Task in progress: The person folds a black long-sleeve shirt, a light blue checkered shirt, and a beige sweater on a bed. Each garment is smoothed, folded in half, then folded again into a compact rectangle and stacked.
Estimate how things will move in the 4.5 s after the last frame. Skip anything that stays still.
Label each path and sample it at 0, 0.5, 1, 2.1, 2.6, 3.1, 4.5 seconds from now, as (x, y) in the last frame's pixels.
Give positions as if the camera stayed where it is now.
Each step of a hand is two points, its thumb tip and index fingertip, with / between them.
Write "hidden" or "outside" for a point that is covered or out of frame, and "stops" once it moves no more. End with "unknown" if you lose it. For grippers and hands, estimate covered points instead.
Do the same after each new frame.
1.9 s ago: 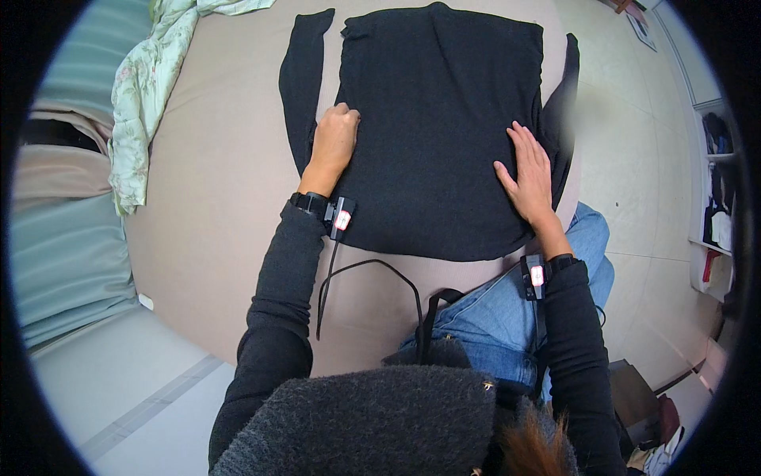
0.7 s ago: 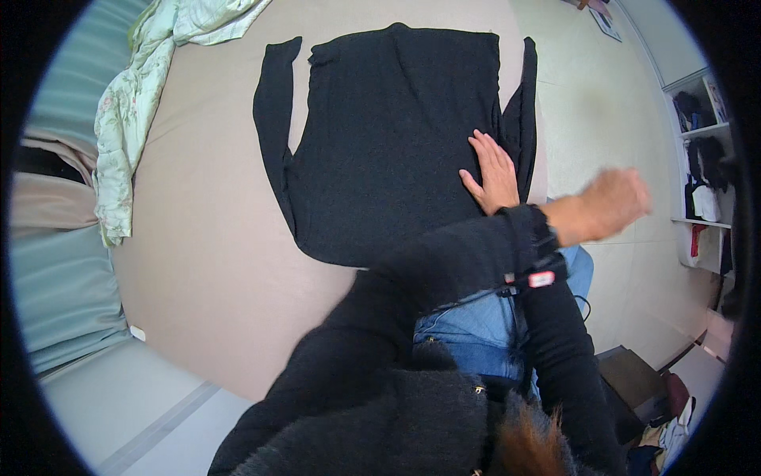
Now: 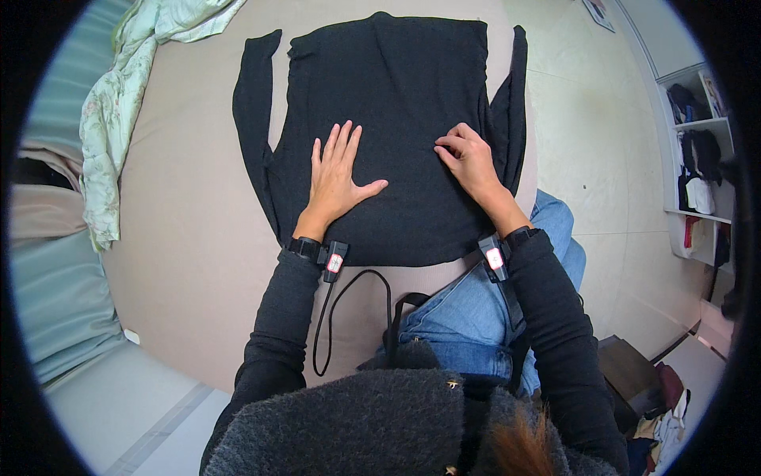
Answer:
black long-sleeve shirt: (386, 136) (386, 136) (386, 136) (389, 106) outside (324, 124) (369, 136)
left hand: (385, 185)/(360, 129) (386, 187)/(362, 130) (384, 184)/(364, 131) (263, 165)/(264, 162) unknown
right hand: (439, 150)/(439, 141) (491, 136)/(493, 137) (597, 186)/(612, 151) (523, 118)/(524, 127) unknown

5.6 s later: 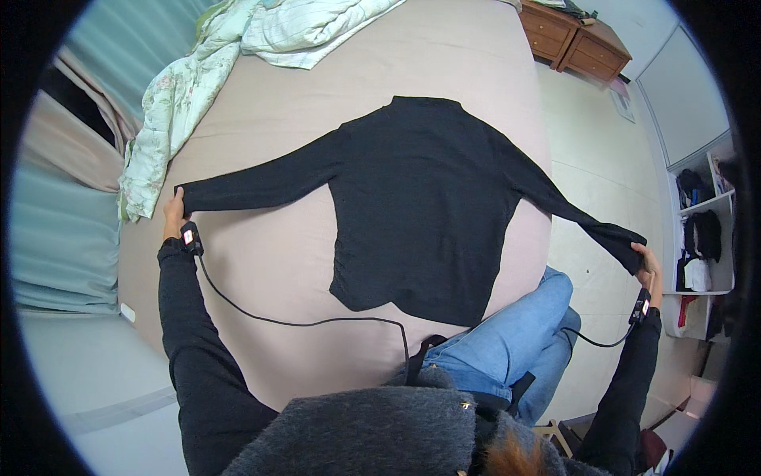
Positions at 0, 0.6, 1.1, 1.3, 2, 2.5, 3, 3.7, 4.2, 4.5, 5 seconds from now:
left hand: (180, 185)/(182, 193) (460, 156)/(451, 147) (439, 197)/(435, 168) (441, 198)/(440, 170) (409, 230)/(412, 211) (333, 170)/(323, 175) (353, 135)/(335, 132) (399, 95)/(396, 91) (350, 146)/(342, 125) (341, 265)/(332, 251) (337, 276)/(326, 251)
right hand: (632, 243)/(629, 243) (622, 253)/(620, 245) (628, 265)/(624, 256) (637, 256)/(639, 248) (525, 212)/(533, 202) (507, 183)/(516, 190) (504, 162)/(505, 154) (496, 135)/(500, 129) (494, 194)/(497, 163) (507, 257)/(511, 247) (496, 291)/(509, 273)

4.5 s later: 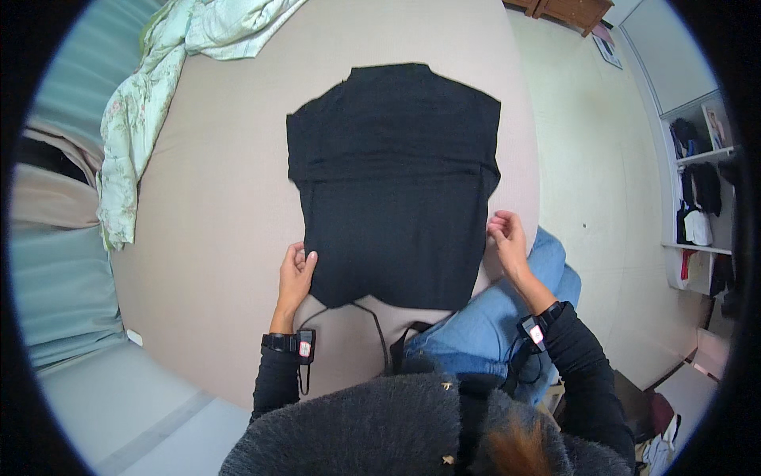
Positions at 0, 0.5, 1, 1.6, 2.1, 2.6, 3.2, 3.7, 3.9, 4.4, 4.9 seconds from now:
black long-sleeve shirt: (395, 188) (395, 188) (396, 194) (394, 199) (393, 211) (395, 195) stops
left hand: (316, 254)/(306, 240) (313, 267)/(299, 242) (308, 278)/(314, 263) (282, 281)/(296, 266) (279, 301)/(291, 289) (313, 139)/(297, 152) (310, 149)/(294, 159) (377, 149)/(382, 140) (392, 163)/(383, 131) (373, 125)/(376, 119) (406, 120)/(404, 112)
right hand: (490, 225)/(494, 213) (482, 262)/(494, 241) (507, 277)/(505, 252) (534, 276)/(526, 267) (514, 311)/(508, 301) (471, 147)/(475, 134) (462, 160)/(472, 133) (406, 162)/(402, 135) (406, 160)/(406, 134) (432, 145)/(429, 133) (413, 181)/(401, 170)

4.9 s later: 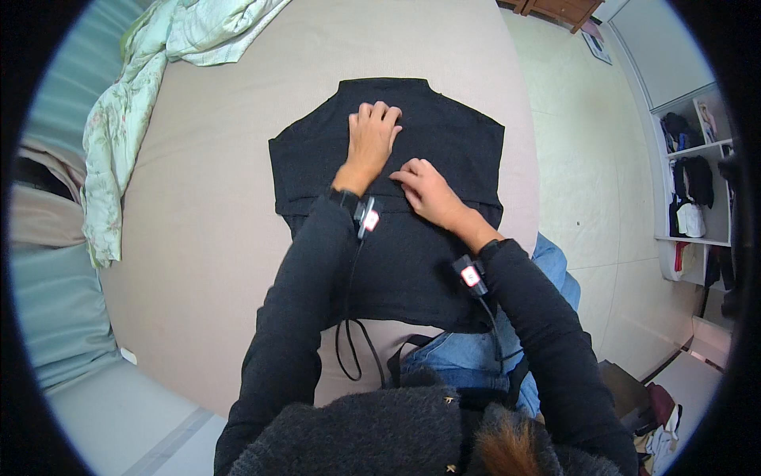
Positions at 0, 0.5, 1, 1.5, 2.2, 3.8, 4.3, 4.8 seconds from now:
left hand: (398, 125)/(397, 116) (336, 171)/(319, 139) (357, 190)/(348, 159) (296, 160)/(284, 144) (514, 226)/(520, 190) (474, 219)/(474, 193) (487, 207)/(480, 170) (320, 175)/(313, 152)
right hand: (407, 190)/(395, 179) (463, 159)/(468, 131) (443, 180)/(446, 150) (474, 174)/(476, 155) (513, 174)/(491, 166) unknown

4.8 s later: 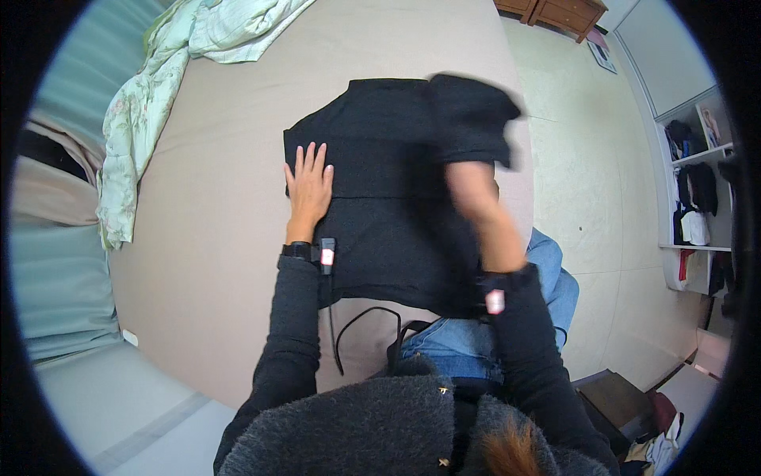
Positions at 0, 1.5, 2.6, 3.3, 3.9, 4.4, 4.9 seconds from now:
left hand: (329, 167)/(324, 145) (305, 167)/(292, 155) (304, 197)/(295, 176) outside (352, 299)/(368, 277) (349, 317)/(353, 306) (308, 293)/(309, 277)
right hand: (449, 166)/(452, 154) (441, 158)/(444, 135) (457, 170)/(461, 143) (459, 312)/(464, 287) (485, 305)/(482, 283) (482, 317)/(484, 302) (484, 279)/(489, 276)

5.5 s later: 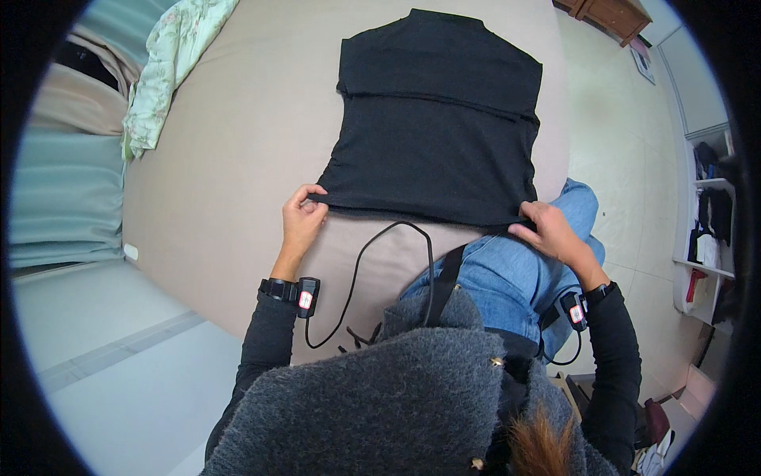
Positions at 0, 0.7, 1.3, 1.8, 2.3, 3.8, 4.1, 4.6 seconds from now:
black long-sleeve shirt: (435, 119) (436, 121) (437, 121) (440, 97) (448, 75) stops
left hand: (326, 203)/(325, 191) (351, 217)/(369, 199) (341, 209)/(350, 195) (329, 135)/(328, 132) (369, 24)/(359, 21) (426, 53)/(427, 33) (402, 72)/(402, 51) (357, 80)/(340, 75)
right hand: (516, 224)/(525, 219) (521, 231)/(508, 218) (513, 242)/(515, 231) (539, 165)/(540, 168) (543, 49)/(550, 43) (503, 66)/(512, 50) (509, 98)/(517, 79) (484, 95)/(481, 84)

